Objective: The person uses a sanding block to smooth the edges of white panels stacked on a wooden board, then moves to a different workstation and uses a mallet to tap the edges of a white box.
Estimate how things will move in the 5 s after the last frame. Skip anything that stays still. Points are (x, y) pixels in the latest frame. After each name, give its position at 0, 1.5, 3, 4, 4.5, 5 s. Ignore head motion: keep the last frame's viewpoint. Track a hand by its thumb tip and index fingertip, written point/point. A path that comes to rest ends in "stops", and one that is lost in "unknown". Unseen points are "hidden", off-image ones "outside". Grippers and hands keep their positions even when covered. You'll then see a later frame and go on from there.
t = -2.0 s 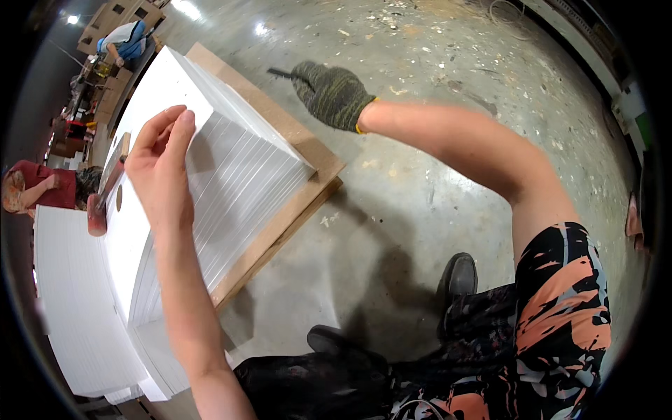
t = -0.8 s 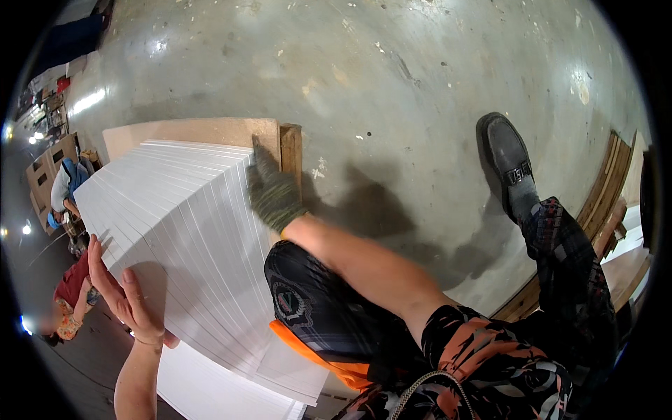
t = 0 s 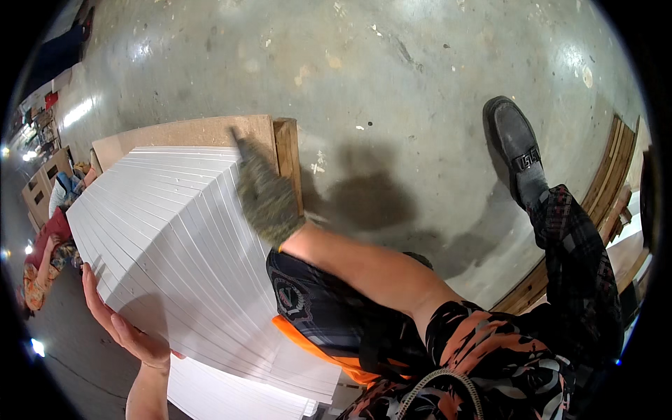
thin dark metal scraper blade: (236, 138) (250, 139) (193, 188) (206, 160) (253, 144) (223, 159)
right hand: (243, 180)/(241, 147) (246, 174)/(242, 140) (202, 231)/(186, 193) (219, 206)/(217, 177) (267, 162)/(261, 143) (243, 198)/(230, 159)

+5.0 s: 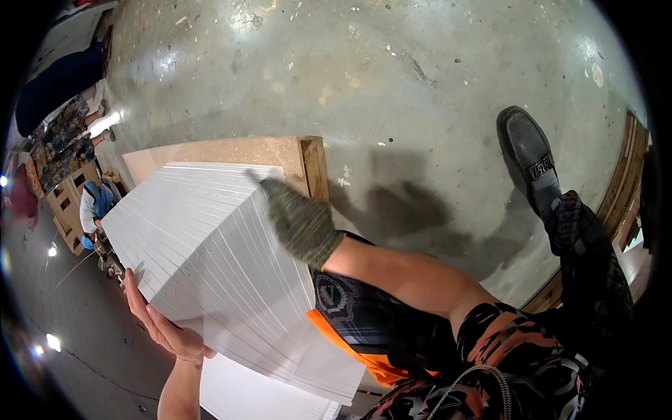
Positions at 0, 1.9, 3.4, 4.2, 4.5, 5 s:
thin dark metal scraper blade: (255, 177) (282, 165) (285, 164) (283, 172) (285, 164) (234, 199)
right hand: (275, 212)/(262, 177) (273, 202)/(276, 166) (292, 180)/(285, 165) (291, 197)/(283, 170) (286, 199)/(279, 167) (239, 231)/(229, 203)

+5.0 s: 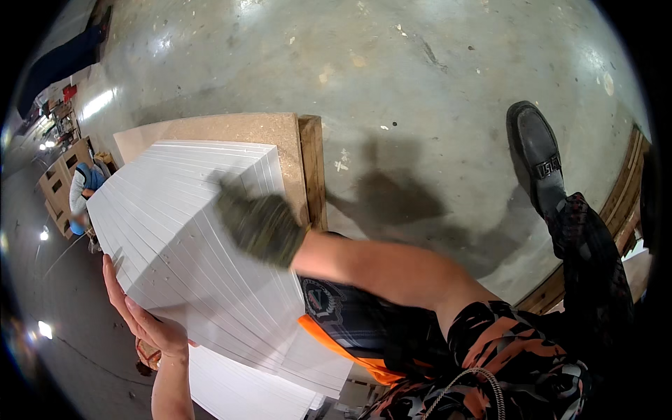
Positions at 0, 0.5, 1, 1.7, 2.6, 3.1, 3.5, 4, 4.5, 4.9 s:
thin dark metal scraper blade: (220, 182) (147, 285) (221, 164) (212, 161) (176, 232) (272, 144) (271, 146) (206, 238) (281, 142) (265, 152)
left hand: (124, 307)/(104, 263) (128, 305)/(109, 265) (132, 301)/(110, 264) (136, 302)/(112, 268) (137, 299)/(116, 265) (127, 304)/(109, 265) stops
right hand: (225, 217)/(214, 186) (194, 287)/(164, 239) (206, 250)/(201, 214) (193, 262)/(179, 235) (200, 262)/(190, 225) (259, 184)/(258, 168) (271, 182)/(264, 149) (239, 247)/(208, 221) (278, 183)/(271, 152) (269, 190)/(256, 159)

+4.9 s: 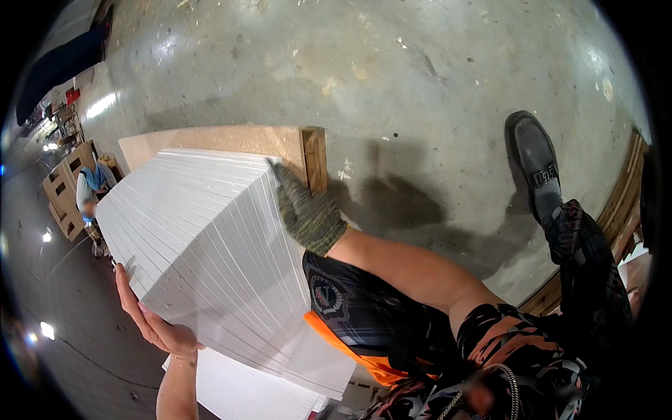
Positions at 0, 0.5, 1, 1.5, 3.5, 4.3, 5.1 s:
thin dark metal scraper blade: (272, 164) (209, 227) (172, 270) (241, 178) (146, 369) (279, 160) (276, 173)
left hand: (139, 311)/(119, 272) (138, 310)/(120, 272) (140, 308)/(121, 271) (145, 303)/(122, 274) (140, 299)/(137, 287) (138, 310)/(133, 286) (136, 310)/(133, 284)
right hand: (276, 200)/(264, 171) (244, 248)/(228, 208) (222, 255)/(200, 218) (210, 286)/(199, 257) (212, 267)/(187, 275) (290, 184)/(287, 159) (289, 194)/(273, 168)

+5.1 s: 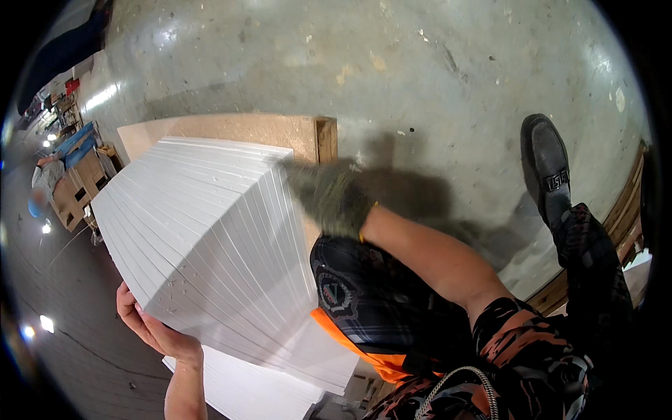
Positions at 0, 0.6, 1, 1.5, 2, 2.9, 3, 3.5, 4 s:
thin dark metal scraper blade: (285, 164) (254, 185) (169, 264) (207, 243) (208, 230) (211, 210) (160, 377) (150, 288) hidden
left hand: (137, 314)/(133, 285) (137, 313)/(133, 287) (135, 309)/(134, 284) (144, 302)/(143, 288) (145, 301)/(143, 285) (135, 308)/(139, 291) (135, 308)/(136, 293) (130, 319)/(132, 301) (130, 310)/(131, 296)
right hand: (300, 188)/(283, 159) (267, 222)/(259, 186) (215, 277)/(186, 247) (195, 313)/(175, 280) (199, 334)/(174, 309) (214, 296)/(205, 273) (186, 344)/(165, 317) (183, 290)/(161, 250) (164, 367)/(131, 347)

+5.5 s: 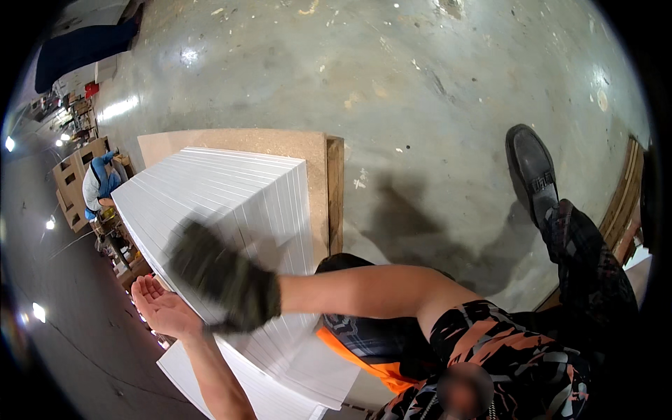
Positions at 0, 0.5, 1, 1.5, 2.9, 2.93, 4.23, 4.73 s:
thin dark metal scraper blade: (158, 270) (158, 270) (158, 270) (158, 270) (158, 270) (158, 270) (317, 176) (298, 169)
left hand: (134, 298)/(135, 281) (139, 292)/(140, 277) (129, 294)/(130, 278) (291, 185)/(289, 165) (192, 293)/(159, 278) (195, 294)/(162, 277) (210, 302)/(146, 294) (197, 296)/(152, 267)
right hand: (203, 306)/(187, 241) (165, 305)/(151, 267) (340, 209)/(322, 184) (423, 162)/(414, 150) (424, 164)/(419, 150) (423, 164)/(418, 150) (327, 188)/(329, 178) (304, 185)/(314, 168)

